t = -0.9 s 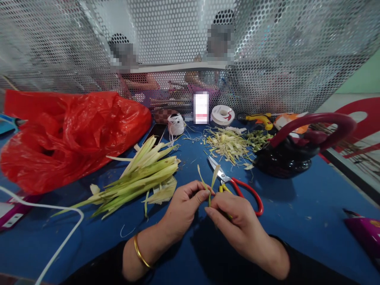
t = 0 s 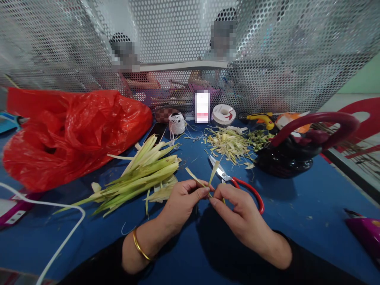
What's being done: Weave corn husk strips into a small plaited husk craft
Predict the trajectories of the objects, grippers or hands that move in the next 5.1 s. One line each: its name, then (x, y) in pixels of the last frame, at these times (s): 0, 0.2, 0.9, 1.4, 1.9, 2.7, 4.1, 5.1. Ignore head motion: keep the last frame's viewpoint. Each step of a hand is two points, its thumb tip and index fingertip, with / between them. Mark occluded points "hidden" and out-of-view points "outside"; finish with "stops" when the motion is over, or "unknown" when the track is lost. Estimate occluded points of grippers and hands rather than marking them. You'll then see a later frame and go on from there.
plaited green husk strips: (210, 190) (209, 190) (211, 189) (210, 192) (206, 187) (212, 195) (214, 197) (214, 178)
left hand: (212, 188)/(214, 188) (211, 187)/(213, 188) (213, 188)/(218, 189) (214, 191)/(215, 188) (208, 180)/(213, 186) (215, 188)/(207, 192) (226, 203)/(219, 206) (206, 180)/(207, 183)
right hand: (213, 197)/(220, 211) (213, 194)/(221, 210) (224, 181)/(224, 187) (208, 205)/(215, 221) (210, 190)/(214, 198) (204, 200)/(208, 195) (212, 188)/(213, 196) (217, 181)/(218, 178)

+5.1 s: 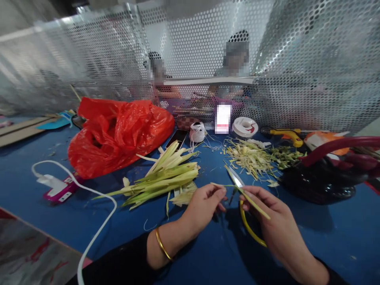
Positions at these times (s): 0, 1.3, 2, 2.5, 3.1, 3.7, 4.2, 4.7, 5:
plaited green husk strips: (236, 188) (232, 175) stops
wide pale corn husk strip: hidden (177, 139) (248, 194) (249, 200) (256, 194) (252, 191) (249, 189) (222, 195) (207, 183)
left hand: (229, 190)/(229, 193) (168, 155)/(171, 160) (247, 209)/(238, 213) (245, 215)/(239, 216) (245, 202)/(244, 216) (246, 212)/(240, 216) (253, 221)/(248, 220) (236, 200)/(233, 202) (221, 183)/(219, 187)
right hand: (241, 192)/(240, 190) (234, 199)/(231, 190) (240, 199)/(240, 203) (241, 199)/(242, 204) (251, 186)/(254, 195) (249, 187)/(245, 191) (244, 191)/(244, 203) (235, 207)/(238, 220) (263, 214)/(251, 197)

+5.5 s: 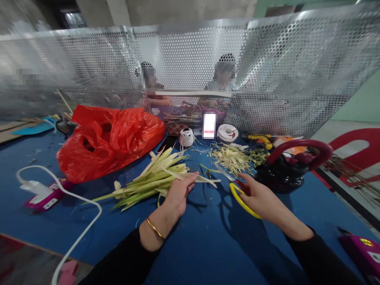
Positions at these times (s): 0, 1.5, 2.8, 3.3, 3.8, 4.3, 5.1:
wide pale corn husk strip: (190, 177) (189, 182) (183, 185) (186, 187) (186, 186) (199, 194) (204, 187)
scissors with red and yellow handles: (235, 184) (222, 201) (241, 183) stops
crumpled white tissue: (239, 146) (239, 146) (239, 146) (235, 156) (229, 169) (222, 183) (218, 189)
left hand: (198, 175)/(197, 174) (201, 177)/(196, 178) (201, 178)/(198, 183) (203, 182)/(199, 187) (202, 182)/(199, 186) (213, 194)/(207, 196) (209, 185)/(208, 190)
right hand: (240, 192)/(236, 174) (213, 209)/(211, 197) (209, 175)/(209, 181) (231, 144)/(232, 143) (235, 137)/(240, 134) (228, 180)/(222, 175) (218, 194)/(222, 207)

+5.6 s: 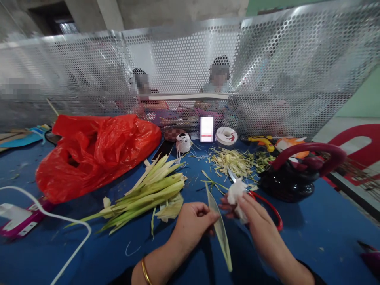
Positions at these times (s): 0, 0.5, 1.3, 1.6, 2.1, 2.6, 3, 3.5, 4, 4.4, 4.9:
wide pale corn husk strip: (218, 224) (211, 218) (220, 236) (212, 221) (213, 219) (201, 201) (201, 200) (214, 214) (210, 208) (207, 208) (208, 204)
crumpled white tissue: (237, 196) (232, 206) (235, 206) (259, 187) (233, 208) (208, 215) (209, 250) (217, 257) stops
left hand: (219, 210)/(214, 219) (217, 210)/(214, 218) (227, 229)/(227, 234) (221, 215)/(220, 219) (217, 212)/(214, 217) (209, 208)/(207, 217) (193, 189)/(193, 194) (216, 206)/(211, 219) (210, 198)/(208, 209) (228, 216)/(217, 219) (218, 209)/(214, 202)
right hand: (235, 197)/(229, 198) (223, 207)/(221, 213) (227, 202)/(226, 201) (250, 187)/(248, 182) (233, 208)/(226, 203) (220, 226)/(207, 208) (220, 234)/(218, 243) (216, 218)/(221, 231) (216, 220)/(219, 228) (212, 218)/(220, 224) (215, 215)/(218, 221)

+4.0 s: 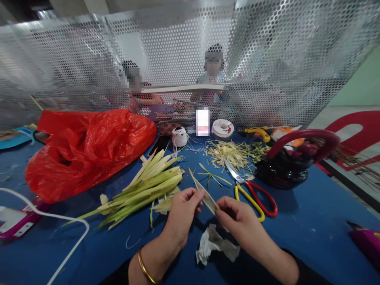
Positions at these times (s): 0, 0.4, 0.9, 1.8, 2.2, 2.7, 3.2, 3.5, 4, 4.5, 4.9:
wide pale corn husk strip: (207, 199) (204, 199) (204, 195) (206, 190) (206, 200) (207, 198) (210, 195) (229, 177) (215, 184) (213, 187) (215, 187)
crumpled white tissue: (214, 245) (214, 245) (214, 245) (214, 245) (214, 245) (214, 245) (214, 245) (214, 245) (200, 195) (216, 202) (220, 208)
left hand: (207, 189)/(205, 200) (224, 205)/(214, 209) (214, 200)/(210, 193) (214, 202)/(214, 203) (201, 185)/(201, 191) (188, 176)/(188, 177) (173, 169)/(174, 172) (213, 208)/(207, 208) (203, 188)/(199, 193) (221, 211)/(218, 197) (222, 205)/(226, 204)
right hand: (213, 209)/(216, 218) (209, 208)/(217, 214) (212, 205)/(215, 211) (212, 206)/(217, 214) (214, 213)/(220, 222) (217, 210)/(224, 220) (221, 205)/(228, 217) (232, 186)/(234, 197) (225, 196)/(226, 205) (220, 205)/(220, 215) (220, 203)/(224, 214)

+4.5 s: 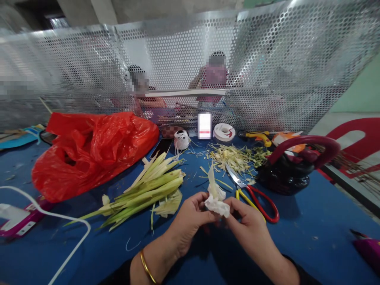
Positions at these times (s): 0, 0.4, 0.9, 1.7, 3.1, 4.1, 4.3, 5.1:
wide pale corn husk strip: (214, 190) (216, 190) (206, 199) (226, 184) (229, 211) (248, 213) (232, 211) (230, 201)
crumpled white tissue: (217, 205) (221, 212) (214, 211) (187, 183) (224, 220) (245, 145) stops
left hand: (222, 215)/(219, 201) (223, 209)/(227, 208) (220, 205)/(218, 207) (190, 176)/(190, 180) (229, 222)/(220, 228) (221, 203)/(217, 207) (245, 236)/(236, 236) (227, 213)/(223, 218)
right hand: (221, 209)/(220, 219) (221, 207)/(224, 219) (223, 217)/(221, 225) (232, 198)/(237, 214) (234, 195)/(232, 202) (243, 181)/(231, 181) (239, 186)/(223, 181) (224, 198)/(223, 197)

